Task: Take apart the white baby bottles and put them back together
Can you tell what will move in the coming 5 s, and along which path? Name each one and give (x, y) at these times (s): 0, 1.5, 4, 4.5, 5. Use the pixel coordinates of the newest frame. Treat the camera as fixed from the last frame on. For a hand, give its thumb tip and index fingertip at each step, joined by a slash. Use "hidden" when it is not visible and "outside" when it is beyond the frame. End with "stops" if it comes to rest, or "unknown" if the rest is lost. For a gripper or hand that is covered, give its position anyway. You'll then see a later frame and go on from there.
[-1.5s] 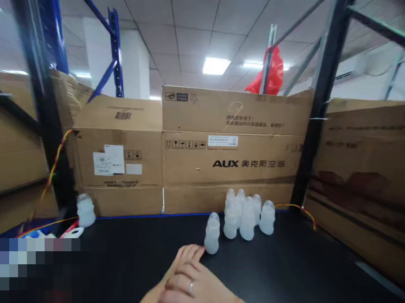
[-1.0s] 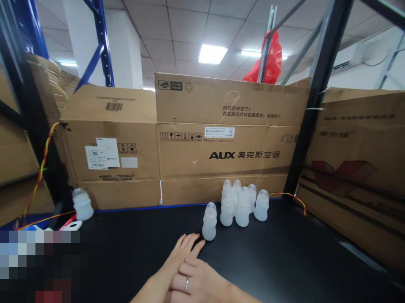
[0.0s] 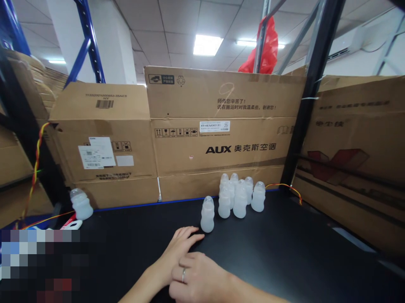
left hand: (197, 254)/(204, 237) (208, 218)/(210, 213) unknown
right hand: (171, 291)/(177, 290) (239, 195)/(236, 190) unknown

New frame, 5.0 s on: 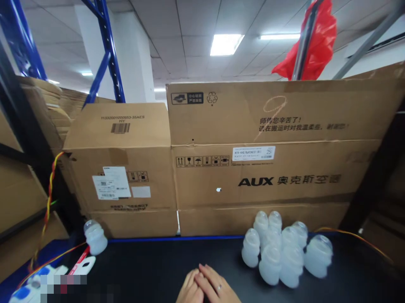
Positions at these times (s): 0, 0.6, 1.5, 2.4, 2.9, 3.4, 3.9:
white baby bottle: (270, 260) (270, 260) (270, 260) (262, 247) outside (205, 299) (210, 292)
left hand: (211, 302)/(216, 281) outside/(219, 282) outside/(224, 288) outside/(220, 289) outside/(221, 282) outside/(218, 287) outside/(217, 293)
right hand: outside/(193, 279) outside/(200, 280) outside/(205, 283) (258, 246)/(259, 230) outside/(237, 295) outside (228, 279)/(233, 298)

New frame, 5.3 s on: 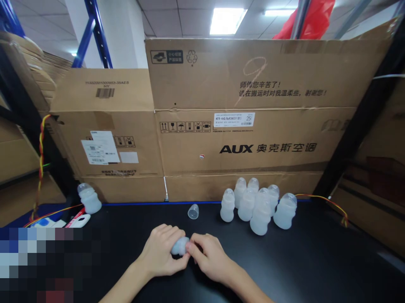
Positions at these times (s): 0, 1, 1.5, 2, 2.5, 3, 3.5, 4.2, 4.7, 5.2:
white baby bottle: (177, 246) (167, 224) (161, 219) (155, 215) (158, 218) (162, 220) (163, 219) (162, 217) (154, 209) (154, 208)
clear bottle nipple: (189, 246) (187, 225) (178, 221) (188, 211) (181, 214) (178, 205) stops
white screw ring: hidden (176, 218) (168, 212) (160, 210) (164, 213) (168, 215) (169, 215) (175, 211) stops
left hand: (184, 251)/(184, 242) (180, 224)/(180, 222) (169, 217)/(169, 220) (165, 214)/(159, 214) (168, 217)/(162, 217) (170, 220)/(164, 217) (168, 219)/(165, 217) (168, 217)/(164, 213) (161, 212)/(153, 206) (163, 215)/(154, 203)
right hand: (187, 244)/(193, 258) (191, 234)/(191, 234) (184, 228)/(183, 223) (192, 218)/(188, 208) (189, 224)/(185, 222) (183, 227)/(181, 220) (181, 228)/(180, 215) (182, 232)/(180, 213) (186, 225)/(185, 214) (197, 214)/(197, 206)

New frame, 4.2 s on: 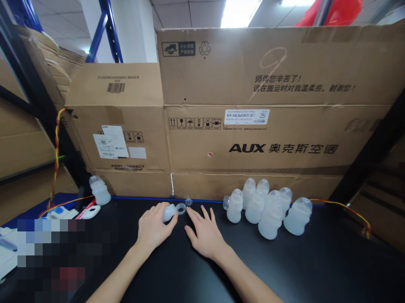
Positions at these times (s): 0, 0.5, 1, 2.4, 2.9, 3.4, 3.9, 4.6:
white baby bottle: (168, 213) (161, 204) (162, 204) (162, 195) stops
white baby bottle: (235, 206) (235, 206) (235, 206) (235, 206) (235, 206) (234, 206) (182, 230) (170, 216)
clear bottle cap: (226, 203) (226, 203) (226, 203) (202, 208) (196, 201) stops
left hand: (174, 213)/(170, 208) (167, 207)/(160, 201) (169, 211)/(160, 198) (161, 213)/(157, 216) (165, 215)/(164, 209) (171, 217)/(172, 219) (187, 236)/(188, 225) (181, 216)/(173, 219)
right hand: (188, 229)/(186, 210) (192, 222)/(191, 211) (202, 212)/(202, 204) (205, 212)/(206, 204) (204, 210)/(200, 206) (229, 188)/(235, 186) (187, 215)/(190, 223) (205, 205)/(199, 213)

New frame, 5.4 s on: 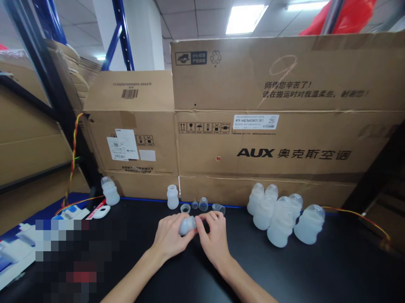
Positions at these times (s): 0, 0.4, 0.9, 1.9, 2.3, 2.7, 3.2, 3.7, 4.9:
white baby bottle: (186, 226) (188, 229) (192, 222) (176, 216) (177, 217) (176, 217) (165, 208) (169, 206) (169, 204)
white baby bottle: (281, 224) (281, 224) (281, 224) (281, 224) (281, 224) (281, 224) (281, 224) (281, 224) (198, 245)
white baby bottle: (263, 212) (263, 212) (263, 212) (263, 212) (263, 212) (263, 212) (263, 212) (263, 212) (200, 225)
white screw ring: (192, 222) (194, 227) (197, 219) (180, 213) (182, 214) (187, 216) (189, 212) stops
left hand: (193, 228)/(189, 221) (194, 233)/(190, 229) (199, 224)/(193, 227) (183, 221)/(176, 200) (184, 223)/(177, 202) (183, 223)/(178, 204) (171, 210)/(167, 200) (174, 213)/(163, 200) (192, 227)/(187, 211)
right hand: (198, 218)/(198, 221) (198, 222)/(199, 233) (209, 219)/(205, 225) (197, 223)/(199, 231) (197, 226)/(196, 229) (198, 226)/(196, 228) (209, 208)/(207, 209) unknown

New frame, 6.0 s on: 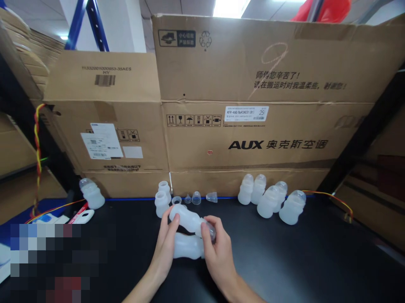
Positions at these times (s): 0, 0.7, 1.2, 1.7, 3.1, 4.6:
white baby bottle: (188, 247) (187, 250) (187, 243) (189, 243) (180, 238) (183, 237)
white baby bottle: (187, 220) (185, 226) (185, 223) (186, 224) (177, 218) (190, 220)
clear bottle cap: (209, 231) (207, 232) (208, 229) (214, 233) (212, 217) (212, 217)
clear bottle cap: hidden (203, 256) hidden hidden (202, 237) (218, 210)
left hand: (176, 214)/(176, 207) (175, 216)/(178, 212) (175, 212)/(177, 222) (171, 213)/(174, 226) (165, 208)/(170, 209) (195, 231)/(182, 221)
right hand: (203, 228)/(202, 223) (205, 234)/(202, 223) (200, 229)/(201, 232) (209, 230)/(209, 234) (208, 225)/(201, 246) (158, 300)/(156, 285)

